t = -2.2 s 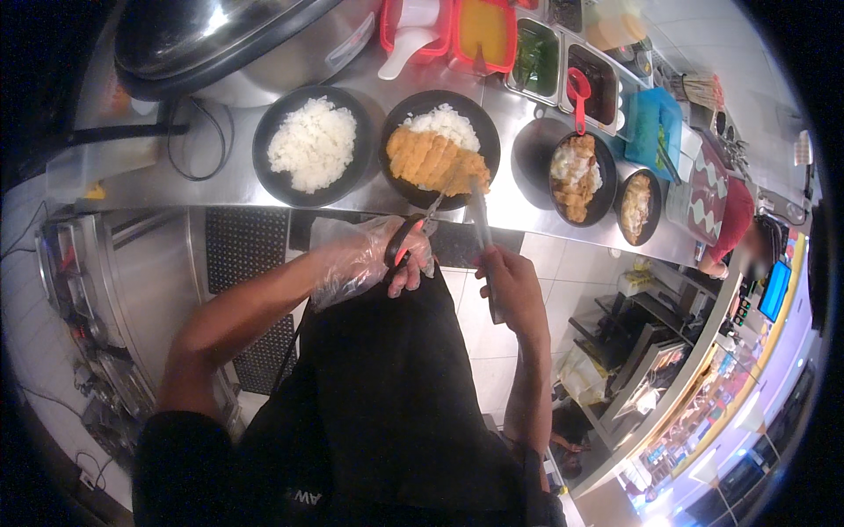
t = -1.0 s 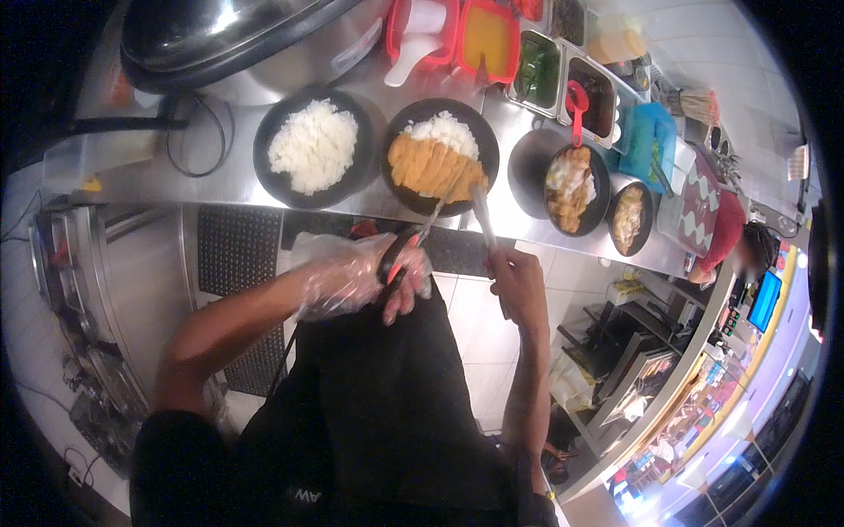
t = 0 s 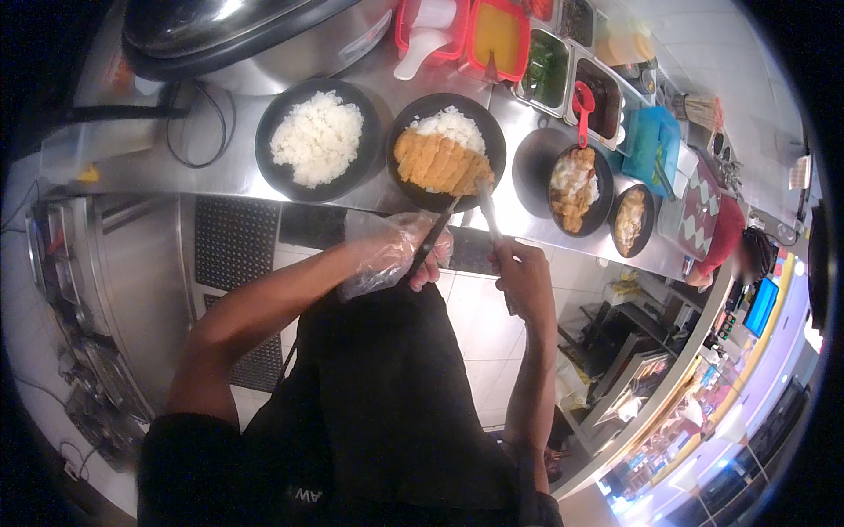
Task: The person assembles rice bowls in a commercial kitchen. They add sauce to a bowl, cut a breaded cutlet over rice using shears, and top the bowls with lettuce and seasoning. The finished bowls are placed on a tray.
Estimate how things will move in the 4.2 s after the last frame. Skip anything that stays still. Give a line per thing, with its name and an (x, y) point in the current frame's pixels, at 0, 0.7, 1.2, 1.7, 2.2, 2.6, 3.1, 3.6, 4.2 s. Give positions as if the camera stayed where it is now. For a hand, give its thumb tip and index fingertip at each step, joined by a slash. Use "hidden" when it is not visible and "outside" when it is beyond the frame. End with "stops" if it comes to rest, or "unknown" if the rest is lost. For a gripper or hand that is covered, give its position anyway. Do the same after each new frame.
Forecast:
kitchen shears with black and red handles: (439, 225) (442, 215) (441, 218) (387, 283) (241, 330) (151, 402) hidden hidden hidden
large steel tongs: (494, 237) (497, 234) (500, 234) (511, 222) (329, 368) outside hidden hidden hidden
left hand: (449, 229)/(443, 256) (451, 237)/(436, 250) (453, 241)/(441, 254) (396, 311)/(397, 325) (257, 337)/(270, 347) (157, 403)/(163, 403) (145, 377)/(143, 374) (138, 330)/(130, 310) (409, 234)/(409, 229)
right hand: (499, 241)/(493, 260) (501, 240)/(496, 261) (503, 242)/(500, 261) (511, 234)/(513, 247) (346, 394)/(341, 365) (154, 501)/(146, 486) (128, 353)/(128, 348) (110, 458)/(106, 444) outside/(593, 503)

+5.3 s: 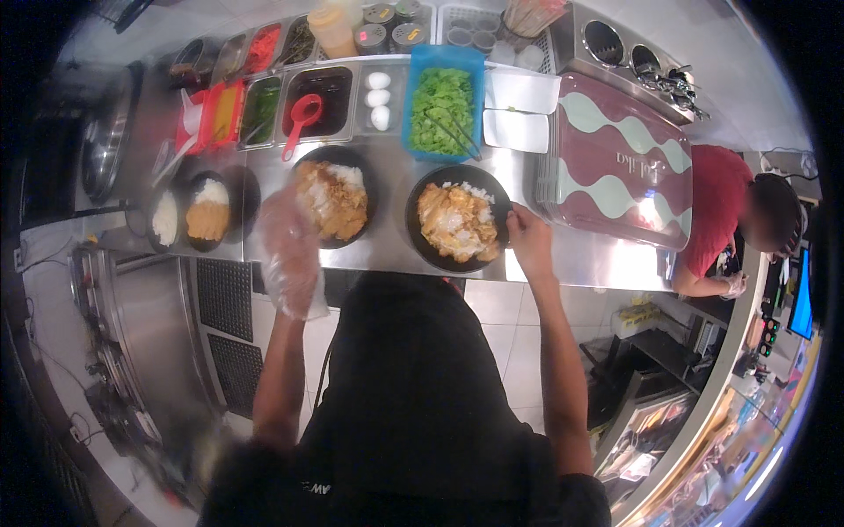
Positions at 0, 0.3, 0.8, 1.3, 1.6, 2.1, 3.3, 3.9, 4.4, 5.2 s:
small thin metal tongs: (451, 132) (445, 135) (434, 141) (423, 147) (409, 146) (410, 145) (408, 151) (407, 147) (404, 148) (400, 125)
white paper napkin: (522, 92) (522, 92) (522, 92) (509, 91) (508, 90) (510, 90) (510, 92) (569, 92) (582, 118) (598, 117)
left hand: (310, 209)/(300, 185) (453, 154)/(488, 146) (405, 103)/(413, 91) (408, 155)/(415, 138) (398, 154)/(403, 136) (400, 154)/(405, 131) (394, 159)/(395, 138) (397, 152)/(397, 132) (394, 156)/(393, 136) (384, 132)/(393, 107)
right hand: (510, 215)/(507, 209) (528, 226)/(525, 218) (562, 211)/(565, 194) (526, 85)/(524, 78) (531, 86)/(531, 86) (531, 86)/(535, 88) (530, 90)/(532, 87) (588, 92)/(588, 84) (594, 123)/(592, 105) (588, 235)/(589, 226)

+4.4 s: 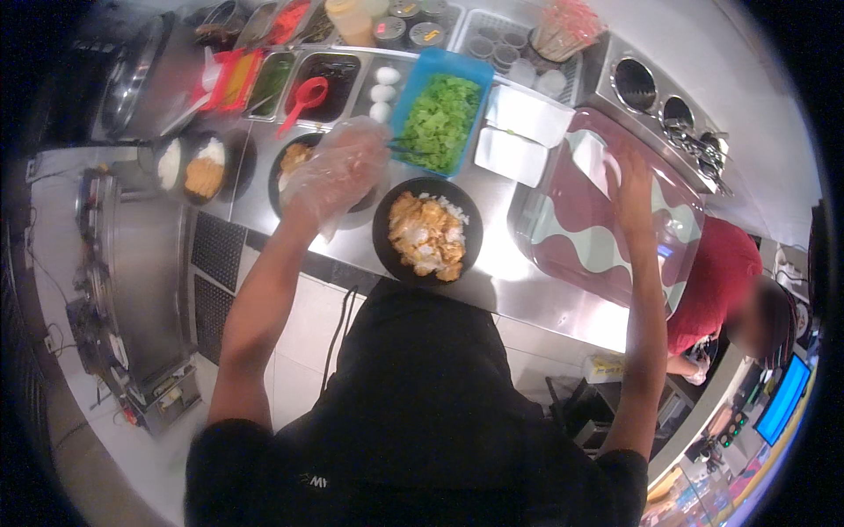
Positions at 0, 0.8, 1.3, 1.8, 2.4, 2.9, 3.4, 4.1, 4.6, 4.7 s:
small thin metal tongs: (400, 148) (378, 131) (436, 210) (442, 215) (416, 121) (403, 113) hidden hidden (438, 195) (435, 199)
portion of chopped lettuce: hidden (445, 132) (464, 226) stops
left hand: (380, 156)/(384, 136) (345, 140)/(359, 116) (405, 220)/(421, 207) (413, 222)/(435, 212) (385, 117)/(401, 107) (372, 115)/(389, 101) (393, 214)/(417, 211) (424, 220)/(449, 211) (397, 196)/(422, 190) (397, 196)/(421, 191)
right hand: (607, 169)/(610, 149) (560, 284)/(564, 276) (556, 295)/(558, 288) stops

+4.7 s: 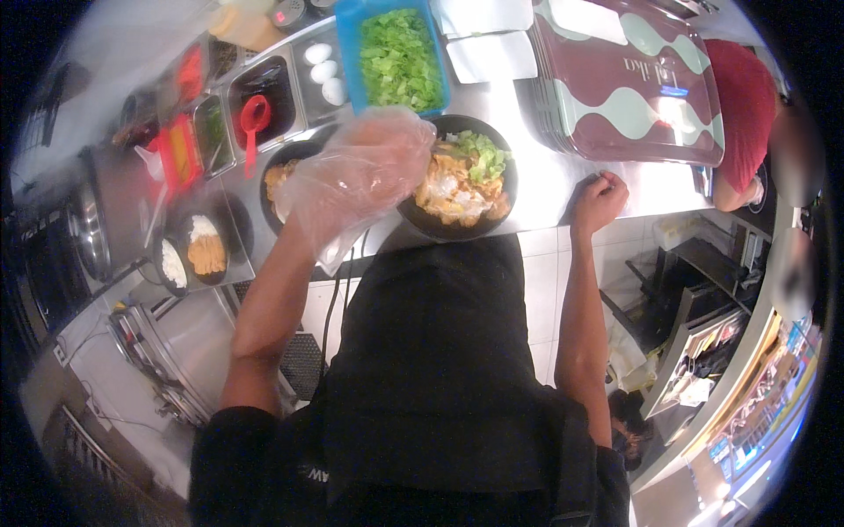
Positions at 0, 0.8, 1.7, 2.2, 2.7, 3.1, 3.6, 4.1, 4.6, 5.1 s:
small thin metal tongs: (440, 142) (343, 98) (356, 73) (195, 97) (224, 209) (263, 183) (269, 191) (274, 175) (264, 179) (406, 170)
portion of chopped lettuce: hidden hidden (409, 61) (344, 26) (297, 162) (315, 158) (311, 159) (312, 157) (311, 158) (301, 160)
left hand: (398, 162)/(421, 142) (333, 113)/(327, 89) (328, 94)/(333, 74) (174, 143)/(175, 111) (211, 229)/(207, 213) (253, 199)/(252, 186) (254, 221)/(253, 200) (259, 214)/(267, 195) (254, 207)/(252, 196) (366, 195)/(380, 174)

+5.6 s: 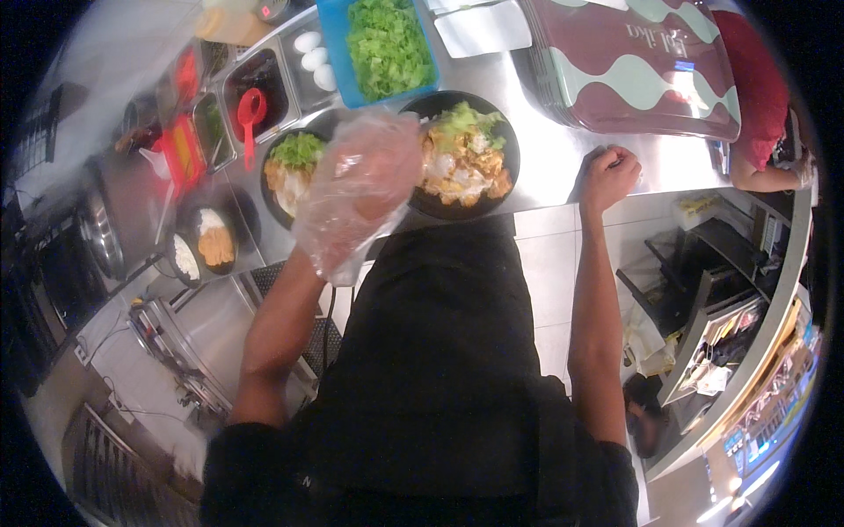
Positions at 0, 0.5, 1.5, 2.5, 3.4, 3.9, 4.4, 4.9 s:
small thin metal tongs: (427, 124) (460, 140) hidden hidden hidden (436, 129) (371, 56) (377, 102)
portion of chopped lettuce: (471, 125) (469, 118) (463, 109) (451, 118) stops
left hand: (402, 155)/(412, 138) (431, 165)/(436, 145) (465, 186)/(476, 154) (416, 163)/(424, 147) (404, 159)/(418, 141) (397, 157)/(413, 135) (347, 86)/(350, 67) (338, 138)/(355, 116)

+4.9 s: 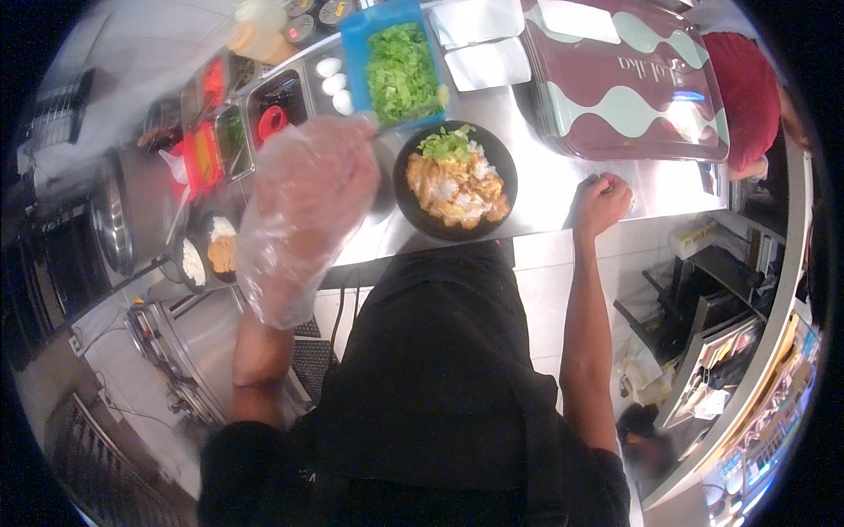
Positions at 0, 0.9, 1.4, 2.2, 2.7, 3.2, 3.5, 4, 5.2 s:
small thin metal tongs: (390, 126) (412, 128) (422, 129) (384, 102) stops
squeeze bottle of orange sauce: (261, 43) (261, 43) (261, 43) (250, 42) (171, 68) (409, 187) (408, 172) (388, 167) (264, 220)
left hand: (355, 156)/(372, 137) (438, 194)/(448, 169) (398, 152)/(395, 125) (275, 27)/(263, 30) (200, 86)/(193, 65) (387, 202)/(391, 163) (392, 184)/(403, 143) (370, 180)/(380, 146) (261, 241)/(260, 203)

